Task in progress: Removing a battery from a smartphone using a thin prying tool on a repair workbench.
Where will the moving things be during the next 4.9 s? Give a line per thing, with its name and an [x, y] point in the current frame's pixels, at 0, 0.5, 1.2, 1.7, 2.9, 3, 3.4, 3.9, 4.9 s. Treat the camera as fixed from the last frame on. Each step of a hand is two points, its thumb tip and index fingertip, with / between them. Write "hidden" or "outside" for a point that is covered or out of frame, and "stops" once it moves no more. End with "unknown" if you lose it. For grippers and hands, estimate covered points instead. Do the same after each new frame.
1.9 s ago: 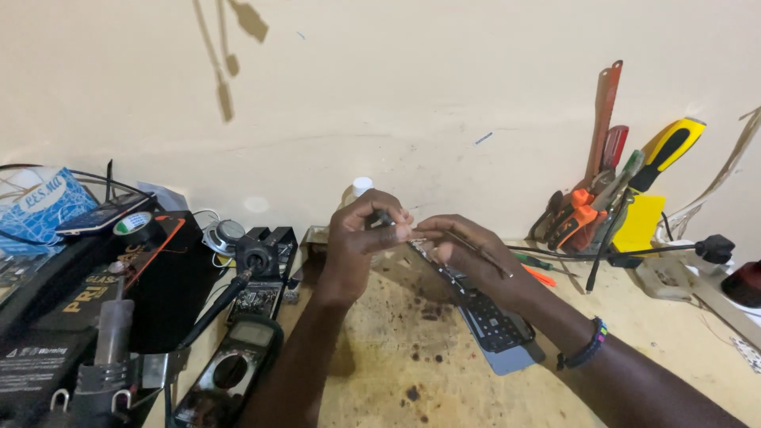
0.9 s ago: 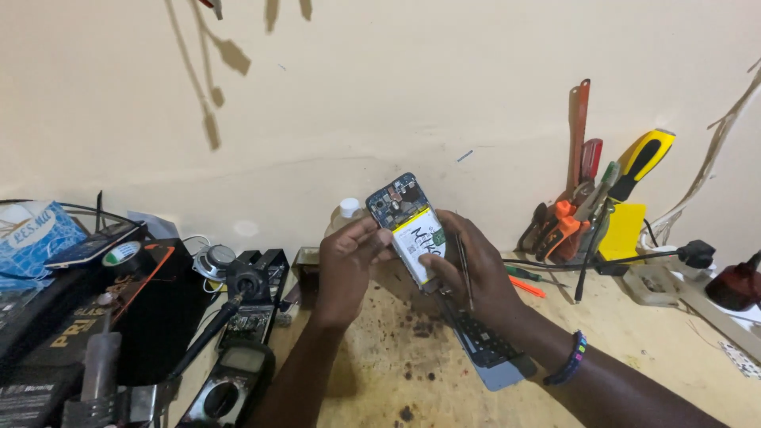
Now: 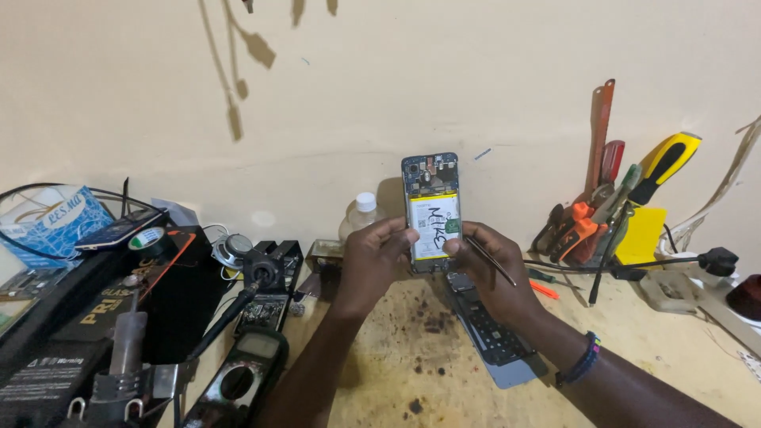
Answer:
opened smartphone: [433, 214] [430, 212] [441, 212] [416, 206] [410, 218] [407, 219] [410, 219] [417, 221] [426, 224]
thin metal prying tool: [490, 260] [490, 262] [484, 277] [455, 290] [476, 291] [477, 293] [478, 293] [483, 287] [496, 268]
left hand: [420, 230]/[421, 219] [415, 229]/[416, 216] [419, 230]/[402, 201] [402, 223]/[431, 204] [372, 205]/[430, 203] [369, 204]/[426, 200] [368, 205]/[427, 200] [379, 216]/[435, 212] [386, 206]/[419, 200]
right hand: [441, 238]/[436, 227] [443, 238]/[434, 228] [458, 238]/[449, 237] [426, 271]/[422, 252] [450, 263]/[443, 247] [449, 266]/[439, 250] [450, 264]/[442, 251] [456, 262]/[449, 248] [449, 241]/[438, 238]

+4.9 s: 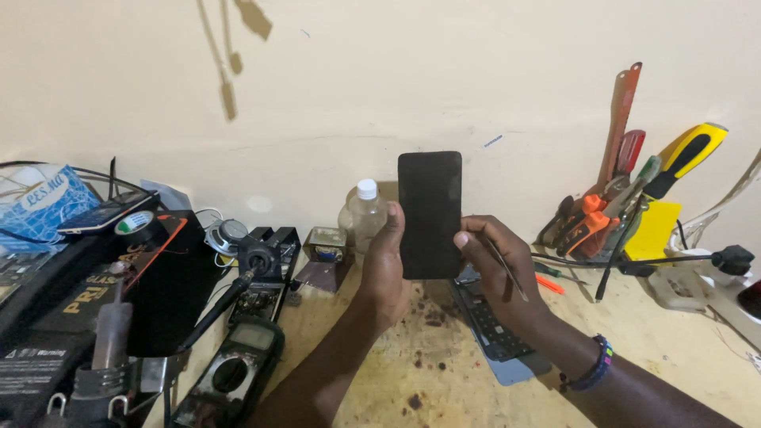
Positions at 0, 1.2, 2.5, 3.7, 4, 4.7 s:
opened smartphone: [430, 215] [423, 242] [433, 248] [433, 248] [421, 244] [417, 236]
thin metal prying tool: [503, 264] [508, 262] [481, 282] [498, 278] [521, 243] [489, 267]
left hand: [389, 196]/[423, 190] [397, 205]/[449, 217] [418, 213]/[452, 212] [403, 212]/[444, 225] [390, 204]/[444, 212] [388, 197]/[434, 208]
right hand: [454, 234]/[442, 230] [474, 219]/[454, 228] [447, 266]/[438, 227] [467, 251]/[464, 216] [495, 207]/[470, 209] [459, 233]/[443, 231]

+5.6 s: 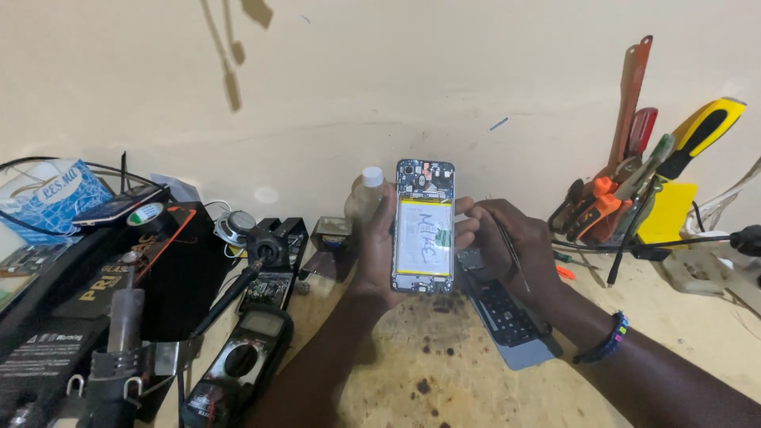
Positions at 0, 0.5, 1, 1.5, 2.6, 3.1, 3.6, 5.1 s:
opened smartphone: [423, 226] [428, 229] [428, 229] [432, 231] [434, 230] [434, 231] [435, 230] [402, 206]
white phone battery with yellow edges, marked MIKE: [424, 238] [429, 239] [428, 243] [429, 246] [431, 246] [434, 244] [435, 243] [403, 219]
thin metal prying tool: [511, 252] [515, 244] [513, 251] [520, 252] [521, 251] [516, 248] [515, 250] [496, 334]
left hand: [387, 185]/[451, 190] [394, 189]/[455, 195] [399, 186]/[458, 197] [404, 188]/[462, 204] [407, 190]/[469, 204] [403, 188]/[461, 200] [405, 187]/[457, 201] [362, 170]/[423, 168]
right hand: [478, 207]/[465, 214] [476, 201]/[454, 235] [465, 217]/[460, 240] [470, 225]/[464, 233] [472, 223]/[466, 236] [474, 214]/[462, 232] [473, 211]/[463, 235] [431, 276]/[421, 258]

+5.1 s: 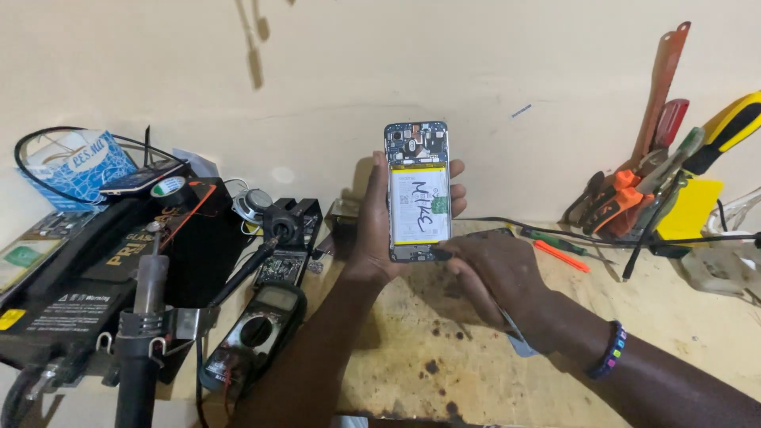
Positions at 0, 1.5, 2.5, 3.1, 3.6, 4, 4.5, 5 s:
opened smartphone: [419, 191] [456, 211] [467, 223] [467, 223] [443, 209] [449, 197] [460, 193] [444, 214]
white phone battery with yellow edges, marked MIKE: [420, 204] [454, 226] [461, 240] [460, 240] [444, 222] [446, 225] [447, 227] [449, 230]
thin metal prying tool: [509, 320] [520, 253] [539, 221] [536, 221] [498, 259] [493, 262] [485, 265] [504, 254]
left hand: [381, 153]/[441, 154] [437, 172]/[462, 183] [458, 194]/[479, 213] [459, 191]/[482, 216] [418, 174]/[455, 174] [439, 200]/[442, 183] [451, 205]/[449, 186] [418, 185]/[462, 188]
right hand: [447, 260]/[437, 242] [491, 202]/[481, 199] [482, 208]/[486, 204] [487, 210]/[489, 206] [449, 229]/[465, 212] [458, 229]/[457, 217] [467, 243]/[463, 239] [471, 220]/[465, 222]

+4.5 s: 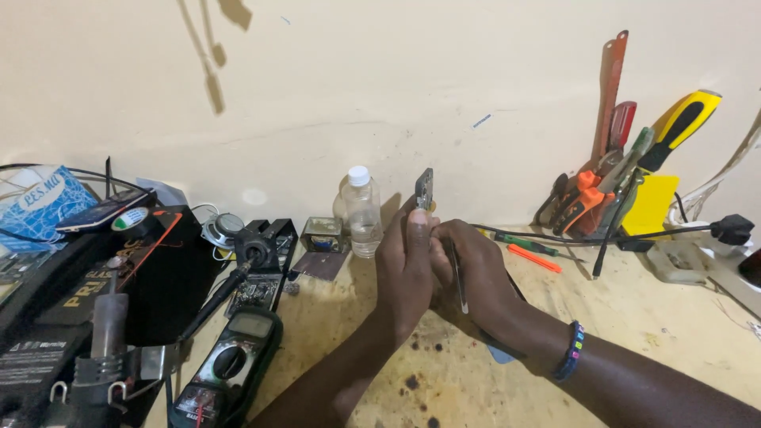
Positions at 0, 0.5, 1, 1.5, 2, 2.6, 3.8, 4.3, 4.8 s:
opened smartphone: [426, 204] [412, 227] [410, 203] [417, 199] [409, 229] [413, 227] [406, 234] [404, 225] [411, 225]
white phone battery with yellow edges, marked MIKE: [415, 240] [417, 242] [416, 242] [414, 241] [413, 240] [417, 241] [411, 248] [411, 251] [377, 256]
thin metal prying tool: [458, 273] [474, 262] [459, 273] [464, 262] [497, 239] [481, 255] [494, 257] [489, 290] hidden
left hand: [417, 218]/[417, 198] [382, 201]/[428, 199] [405, 216]/[416, 204] [409, 212]/[431, 208] [376, 186]/[422, 187] [366, 191]/[434, 192] [389, 182]/[441, 199] [371, 187]/[441, 201] [361, 186]/[443, 199]
right hand: [439, 253]/[435, 249] [439, 230]/[434, 232] [429, 239]/[422, 237] [436, 244]/[435, 240] [443, 232]/[440, 234] [436, 229]/[437, 236] [438, 240]/[436, 248] [426, 256]/[427, 256] [380, 331]/[386, 324]

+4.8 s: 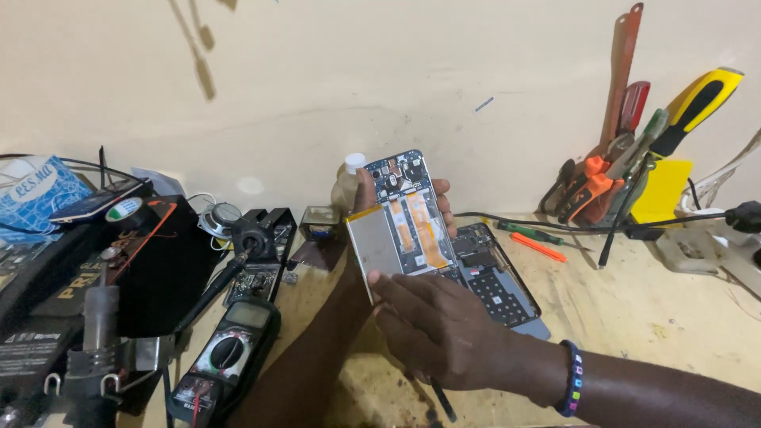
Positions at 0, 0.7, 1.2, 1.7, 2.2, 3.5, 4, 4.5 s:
opened smartphone: [411, 215] [406, 220] [407, 220] [404, 222] [405, 223] [350, 196] [358, 204] [358, 201]
white phone battery with yellow edges, marked MIKE: [375, 247] [370, 253] [372, 253] [369, 250] [372, 249] [338, 236] [354, 246] [353, 243]
thin metal prying tool: hidden hidden hidden [526, 217] [487, 219] [451, 268] [434, 254] [416, 246]
left hand: [359, 175]/[445, 187] [350, 172]/[444, 185] [352, 171]/[443, 187] [351, 171]/[439, 184] [354, 171]/[442, 185] [282, 170]/[363, 147] [296, 177]/[374, 160] [298, 178]/[374, 159]
right hand: [378, 325]/[384, 318] [366, 406]/[365, 387] [380, 390]/[364, 368] [496, 163]/[474, 182] [463, 198]/[464, 189] [422, 255]/[425, 243] [425, 262]/[412, 234] [420, 263]/[408, 234]

